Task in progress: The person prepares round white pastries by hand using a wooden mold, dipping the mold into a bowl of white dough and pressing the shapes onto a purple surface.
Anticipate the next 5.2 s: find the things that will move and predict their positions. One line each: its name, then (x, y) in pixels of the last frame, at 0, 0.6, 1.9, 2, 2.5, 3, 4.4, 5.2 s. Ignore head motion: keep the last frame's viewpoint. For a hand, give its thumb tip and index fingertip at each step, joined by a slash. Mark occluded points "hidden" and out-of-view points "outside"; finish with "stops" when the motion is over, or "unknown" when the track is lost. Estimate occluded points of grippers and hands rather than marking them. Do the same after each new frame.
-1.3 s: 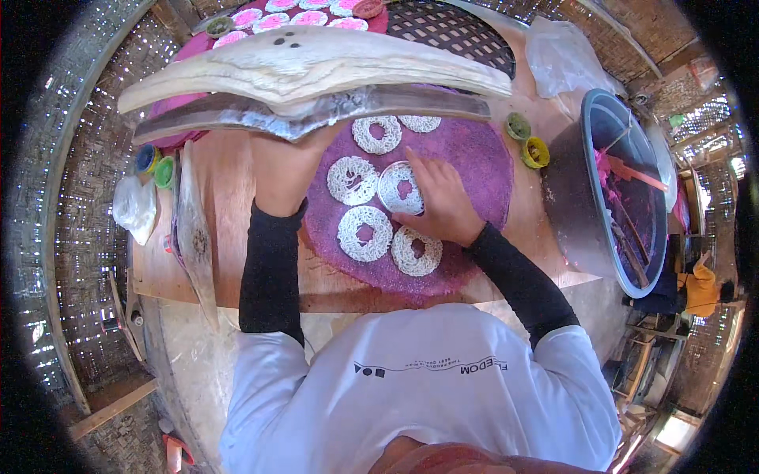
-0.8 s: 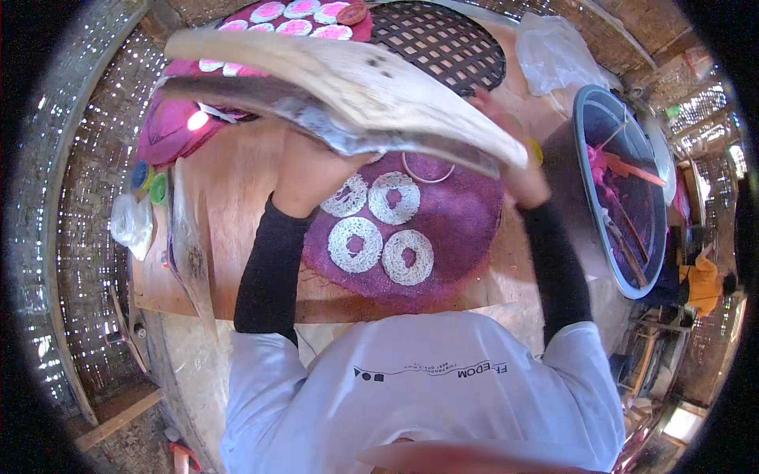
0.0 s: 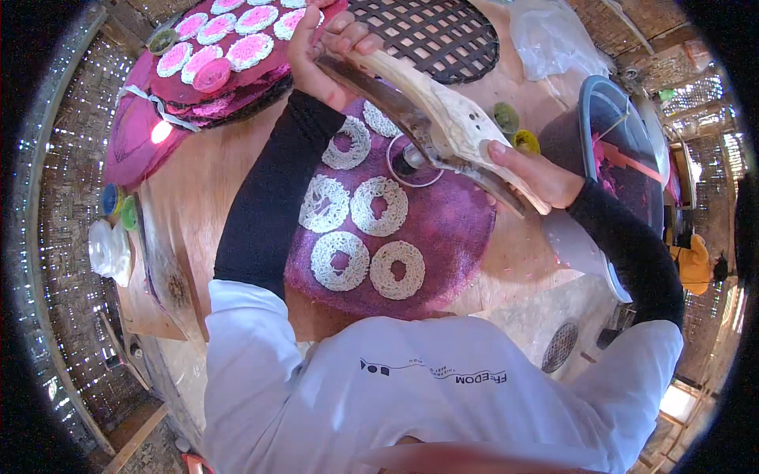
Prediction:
pale wooden press plunger with handles: (457, 121) (459, 119) (220, 107) (171, 161) (157, 257) (177, 302) (235, 404) (314, 350)
dark wooden press mold with dough cylinder: (425, 136) (435, 146) (232, 161) (191, 211) (180, 285) (202, 321) (261, 413) (319, 390)
thin white shaping ring: (415, 159) (415, 159) (416, 158) (412, 157) (444, 177) (439, 222) (401, 278) (410, 339)
left hand: (307, 9)/(326, 29) (324, 38)/(331, 57) (290, 145)/(273, 119) (245, 182)/(229, 163) (202, 265)/(205, 264) (224, 297)/(211, 290) (271, 385)/(256, 382) (363, 302)/(349, 287)
right hand: (489, 144)/(470, 173) (491, 145)/(497, 172) (414, 185)/(435, 123) (407, 186)/(434, 120) (439, 206)/(465, 128) (434, 233)/(468, 173) (422, 285)/(415, 270) (534, 316)/(509, 286)

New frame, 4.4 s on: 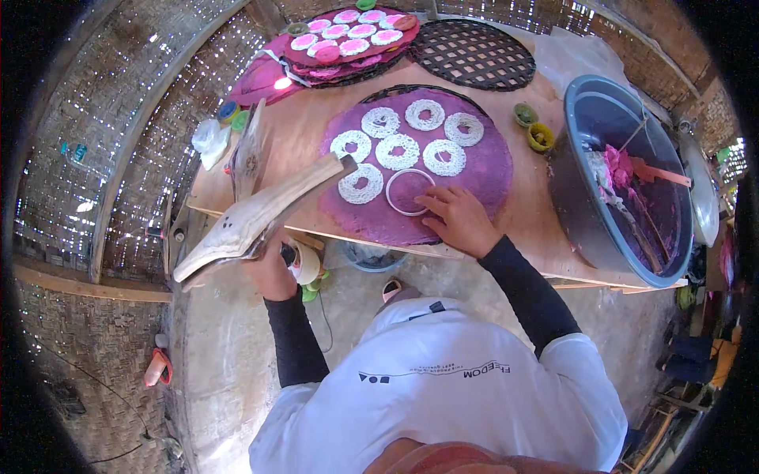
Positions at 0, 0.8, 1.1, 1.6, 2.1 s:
pale wooden press plunger with handles: (241, 228) (323, 152) (428, 133) (584, 133) (282, 56)
dark wooden press mold with dough cylinder: (253, 251) (309, 188) (342, 155) (371, 170) (231, 141)
thin white shaping ring: (410, 192) (393, 204) (393, 204) (396, 207) (399, 209)
left hand: (277, 229)/(268, 223) (372, 177)/(362, 141) (389, 156)/(411, 114) (376, 208)/(392, 169) (253, 112)/(230, 97)
right hand: (430, 219)/(427, 203) (445, 108)/(446, 118) (446, 9)/outside (691, 141)/(686, 141) (426, 205)/(434, 201)

